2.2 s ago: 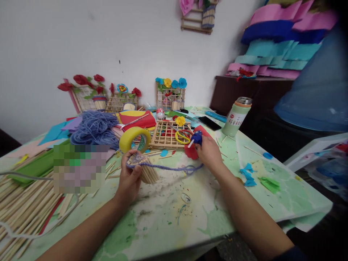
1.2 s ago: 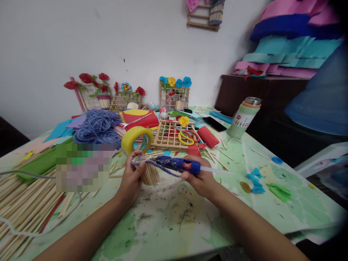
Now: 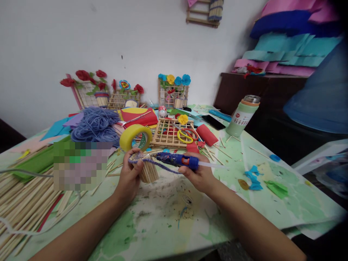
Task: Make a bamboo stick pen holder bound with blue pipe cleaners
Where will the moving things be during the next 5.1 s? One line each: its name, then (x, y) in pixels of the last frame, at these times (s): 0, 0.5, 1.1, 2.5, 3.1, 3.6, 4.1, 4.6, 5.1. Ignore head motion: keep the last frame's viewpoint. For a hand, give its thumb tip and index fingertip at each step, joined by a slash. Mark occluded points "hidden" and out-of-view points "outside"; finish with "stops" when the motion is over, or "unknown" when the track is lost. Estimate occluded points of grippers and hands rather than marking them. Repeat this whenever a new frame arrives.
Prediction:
blue hot glue gun: (176, 159) (187, 147) (190, 151) (197, 154) stops
bamboo stick pen holder: (148, 170) (148, 171) (148, 174) (155, 181) (163, 183) (163, 182) (173, 194) (174, 192) (175, 190)
blue pipe cleaner strand: (163, 167) (163, 167) (163, 167) (169, 169) (167, 170) (169, 166) (169, 178) (171, 178) (169, 182)
left hand: (143, 158)/(138, 151) (144, 159)/(139, 152) (149, 163)/(144, 154) (157, 169)/(153, 160) (159, 172)/(160, 158) (159, 169)/(161, 161) (163, 180)/(165, 177) (165, 182)/(164, 184) (165, 183)/(163, 184)
right hand: (177, 169)/(179, 165) (184, 151)/(188, 150) (184, 153)/(186, 146) (169, 167)/(173, 173) (165, 168)/(168, 174) (166, 169)/(166, 174) (166, 180)/(173, 186) (165, 182)/(172, 188) (165, 174)/(170, 181)

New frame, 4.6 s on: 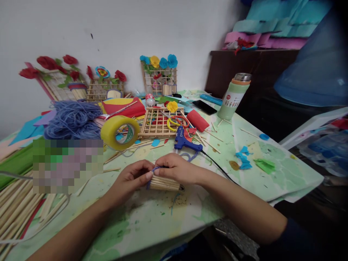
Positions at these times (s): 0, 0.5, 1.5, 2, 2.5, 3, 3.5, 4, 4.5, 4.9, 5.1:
bamboo stick pen holder: (164, 182) (165, 180) (162, 177) (163, 180) (166, 180) (166, 181) (170, 178) (170, 178) (166, 174) (165, 171) (165, 168)
blue pipe cleaner strand: (154, 169) (153, 174) (154, 173) (157, 177) (157, 177) (156, 175) (158, 167) (161, 157) (151, 151) stops
left hand: (152, 173)/(153, 175) (153, 175)/(152, 175) (131, 164)/(154, 171) (156, 187)/(160, 180) (157, 182)/(158, 184) (158, 181)/(155, 187) (156, 180)/(157, 183) (155, 180)/(156, 181) (153, 175)/(154, 176) (153, 173)/(155, 174) (151, 170)/(153, 168)
right hand: (153, 173)/(161, 178) (152, 165)/(159, 171) (155, 162)/(159, 165) (152, 165)/(160, 169) (152, 164)/(155, 166) (151, 164)/(154, 165) (157, 155)/(161, 157) (160, 133)/(164, 134) (129, 124)/(137, 119) (188, 133)/(189, 130) (190, 148)/(188, 144)

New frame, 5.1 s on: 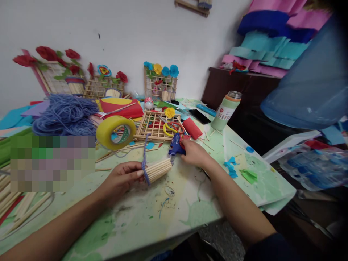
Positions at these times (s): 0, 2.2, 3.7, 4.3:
blue hot glue gun: (177, 146) (181, 155) (163, 168) (163, 169)
bamboo stick pen holder: (158, 170) hidden (144, 151) (144, 151)
blue pipe cleaner strand: (145, 154) hidden (137, 149) (137, 149)
right hand: (183, 154)/(182, 149) (171, 168)/(176, 164) (158, 185)/(167, 177) (158, 185)/(168, 178)

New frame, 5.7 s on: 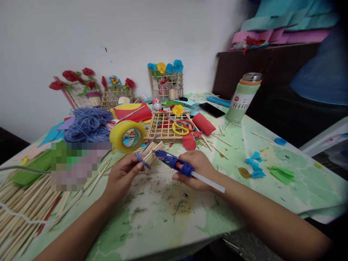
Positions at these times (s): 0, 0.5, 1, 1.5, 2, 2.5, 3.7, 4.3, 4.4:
blue hot glue gun: (175, 162) (176, 159) (179, 155) (193, 140) (186, 140) stops
bamboo stick pen holder: (151, 154) (149, 153) (149, 154) (157, 160) (158, 165) (159, 168) (153, 165) stops
blue pipe cleaner strand: (141, 157) (140, 157) (140, 157) (148, 155) (146, 155) (152, 166) (151, 163) (154, 161) (155, 160)
left hand: (142, 164)/(144, 166) (142, 163)/(144, 164) (141, 164)/(143, 164) (145, 167)/(148, 167) (151, 175)/(151, 178) (151, 175)/(151, 179) (146, 169)/(150, 170) stops
right hand: (169, 177)/(183, 172) (170, 173)/(184, 170) (173, 166)/(186, 166) (194, 145)/(200, 142) (166, 146)/(159, 142) (149, 158)/(155, 163) (156, 154)/(165, 160) (161, 154)/(169, 159) (162, 153)/(169, 157)

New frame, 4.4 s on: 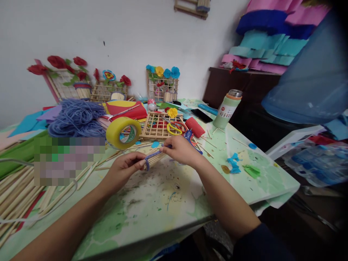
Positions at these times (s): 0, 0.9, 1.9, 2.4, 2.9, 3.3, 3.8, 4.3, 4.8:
bamboo stick pen holder: (154, 158) (153, 155) (155, 165) (150, 172) (148, 174) (147, 171) (147, 172) (140, 164) (131, 153)
blue pipe cleaner strand: (153, 155) (151, 152) (151, 161) (146, 167) (148, 164) (147, 161) (148, 162) (147, 143) (144, 140)
left hand: (147, 162)/(149, 162) (142, 160)/(144, 157) (149, 163)/(147, 168) (144, 162)/(150, 163) (150, 167)/(153, 166) (147, 164)/(149, 162) (147, 164)/(149, 161) (134, 151)/(134, 149) (123, 142)/(125, 139)
right hand: (160, 149)/(166, 153) (160, 145)/(163, 149) (156, 152)/(161, 156) (152, 160)/(157, 165) (149, 161)/(155, 167) (148, 158)/(154, 164) (148, 157)/(156, 166) (162, 137)/(165, 141) (156, 144)/(158, 149)

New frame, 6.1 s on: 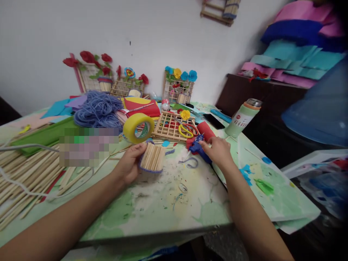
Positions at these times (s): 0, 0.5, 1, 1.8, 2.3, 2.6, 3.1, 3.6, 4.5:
blue hot glue gun: (198, 146) (198, 146) (203, 141) (179, 157) (177, 159) stops
bamboo stick pen holder: (153, 157) (147, 147) (153, 156) (156, 159) (157, 162) (156, 162) (155, 161) (154, 159) (154, 159)
blue pipe cleaner strand: (167, 152) (164, 152) (167, 152) (151, 169) (150, 172) (150, 171) (149, 167) (148, 163) (148, 162)
left hand: (149, 145)/(150, 145) (137, 141)/(142, 137) (150, 144)/(151, 144) (156, 147)/(158, 147) (157, 149)/(155, 150) (155, 147)/(155, 148) stops
right hand: (200, 142)/(208, 144) (197, 154)/(204, 151) (201, 145)/(198, 148) (179, 170)/(181, 170) (175, 170)/(180, 172) (173, 172)/(180, 173) stops

